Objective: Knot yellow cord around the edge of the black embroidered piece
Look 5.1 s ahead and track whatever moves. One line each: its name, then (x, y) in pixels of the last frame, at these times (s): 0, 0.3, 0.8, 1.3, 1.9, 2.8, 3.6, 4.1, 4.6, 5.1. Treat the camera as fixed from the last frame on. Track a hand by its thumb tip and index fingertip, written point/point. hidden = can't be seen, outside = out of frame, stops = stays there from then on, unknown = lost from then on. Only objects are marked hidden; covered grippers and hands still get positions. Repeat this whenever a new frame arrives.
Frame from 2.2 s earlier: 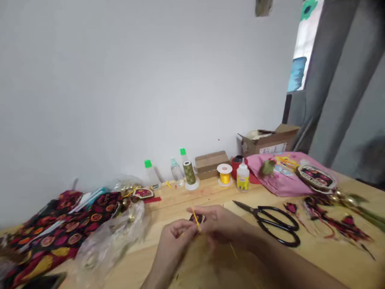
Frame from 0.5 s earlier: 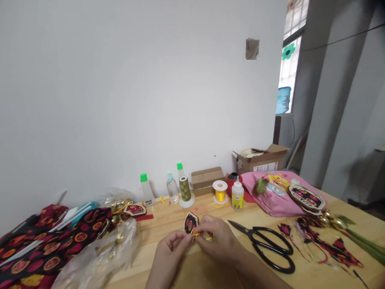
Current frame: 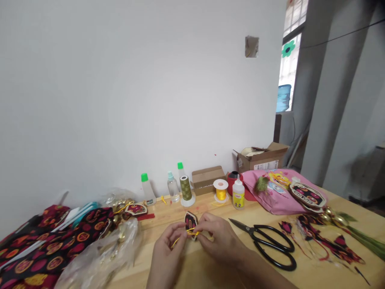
black embroidered piece with cream border: (191, 222) (191, 221) (196, 229) (196, 229) (194, 229) (196, 230) (193, 228) (193, 235) (191, 231) (195, 236)
yellow cord: (192, 232) (194, 236) (198, 234) (200, 243) (201, 227) (212, 210) (199, 245) (198, 231) stops
left hand: (190, 231)/(186, 225) (194, 234)/(191, 222) (196, 235)/(192, 225) (198, 238)/(196, 229) (198, 238)/(199, 241) (199, 239)/(200, 239) (200, 241)/(199, 242) (194, 233)/(194, 233) (196, 232)/(197, 241) (197, 235)/(197, 238)
right hand: (201, 234)/(192, 235) (197, 235)/(191, 235) (217, 212)/(218, 223) (203, 252)/(204, 246) (207, 214)/(204, 222) (217, 198)/(215, 204) (196, 249)/(190, 237) (198, 227)/(196, 229) (196, 239)/(193, 240) (199, 227)/(197, 229)

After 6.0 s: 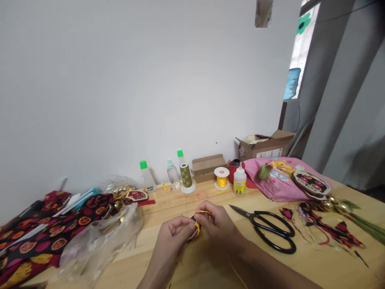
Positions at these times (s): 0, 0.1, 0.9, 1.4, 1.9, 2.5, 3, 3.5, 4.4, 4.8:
black embroidered piece with cream border: (194, 225) (194, 225) (195, 221) (195, 223) (194, 234) (200, 208) (196, 234) (193, 233) (192, 240) (192, 238)
yellow cord: (198, 224) (198, 224) (198, 220) (199, 222) (200, 213) (197, 229) (202, 244) (196, 238) (200, 251) (198, 258)
left hand: (198, 223)/(197, 229) (198, 224)/(198, 228) (199, 224)/(199, 226) (198, 223)/(198, 227) (190, 222)/(194, 229) (192, 233)/(191, 230) (191, 247)/(195, 246) (195, 246)/(201, 244) (200, 255)/(204, 261) (193, 259)/(198, 255)
right hand: (198, 216)/(196, 217) (198, 216)/(196, 217) (199, 210)/(200, 215) (199, 212)/(199, 215) (201, 217)/(197, 218) (195, 231)/(191, 224) (203, 249)/(194, 242) (200, 212)/(201, 231) (213, 221)/(213, 232) (195, 267)/(187, 252)

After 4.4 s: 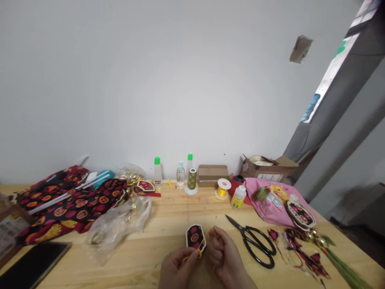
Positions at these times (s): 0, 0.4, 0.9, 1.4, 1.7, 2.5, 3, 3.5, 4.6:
yellow cord: (200, 249) (199, 254) (196, 252) (196, 248) (198, 247) (212, 278) (209, 261) (206, 260) (207, 248)
left hand: (201, 252)/(202, 257) (196, 254)/(198, 251) (197, 253)/(200, 254) (198, 247)/(198, 241) (201, 250)/(199, 237) (201, 256)/(200, 251) (206, 259)/(212, 257) (204, 252)/(204, 264) (204, 247)/(206, 250)
right hand: (215, 227)/(213, 236) (195, 260)/(189, 247) (200, 255)/(195, 260) (202, 253)/(196, 252) (203, 251)/(195, 253) outside (212, 262)/(205, 255) (216, 261)/(210, 265) (213, 251)/(209, 256)

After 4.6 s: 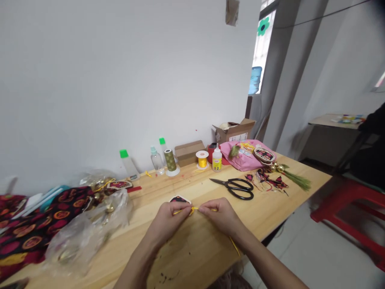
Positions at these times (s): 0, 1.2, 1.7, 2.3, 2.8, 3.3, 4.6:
yellow cord: (196, 209) (190, 201) (193, 204) (195, 201) (191, 203) stops
left hand: (192, 208)/(196, 212) (188, 203)/(192, 199) (192, 205)/(195, 206) (188, 205)/(192, 202) (189, 203)/(191, 206) (189, 204)/(193, 206) (190, 205)/(192, 210)
right hand: (202, 208)/(199, 215) (197, 192)/(195, 197) (197, 191)/(196, 197) (189, 206)/(183, 203) (189, 207)/(187, 210) (195, 196)/(192, 201) (196, 195)/(197, 202)

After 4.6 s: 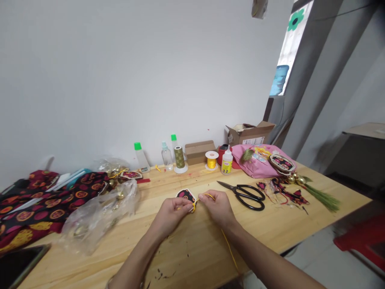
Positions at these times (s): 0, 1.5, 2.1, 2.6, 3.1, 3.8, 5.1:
right hand: (201, 195)/(201, 203) (200, 195)/(198, 201) (201, 195)/(199, 201) (200, 196)/(199, 202) (193, 198)/(195, 203) (199, 190)/(199, 200) (186, 211)/(180, 206)

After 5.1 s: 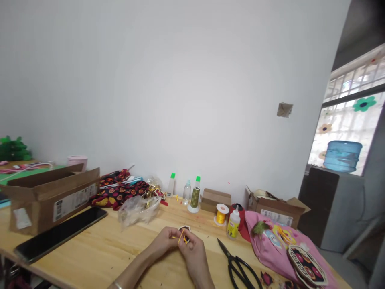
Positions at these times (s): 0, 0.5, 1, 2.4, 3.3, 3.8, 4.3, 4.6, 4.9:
black embroidered piece with cream border: (185, 234) (180, 232) (180, 232) (184, 230) (186, 231) (186, 227) (185, 227) (189, 225) (190, 226)
yellow cord: (183, 238) (184, 242) (181, 241) (187, 244) (195, 246) (190, 239) (192, 236) stops
left hand: (185, 241)/(185, 243) (183, 238)/(181, 245) (183, 238)/(182, 242) (185, 241)/(189, 246) (190, 239)/(189, 247) (189, 236)/(189, 244) (190, 234)/(189, 241) (191, 234)/(192, 238) (192, 233)/(193, 236)
right hand: (179, 239)/(178, 234) (182, 242)/(180, 240) (183, 242)/(182, 245) (202, 242)/(203, 239) (202, 254)/(199, 253) (195, 239)/(190, 242) (196, 234)/(192, 236) stops

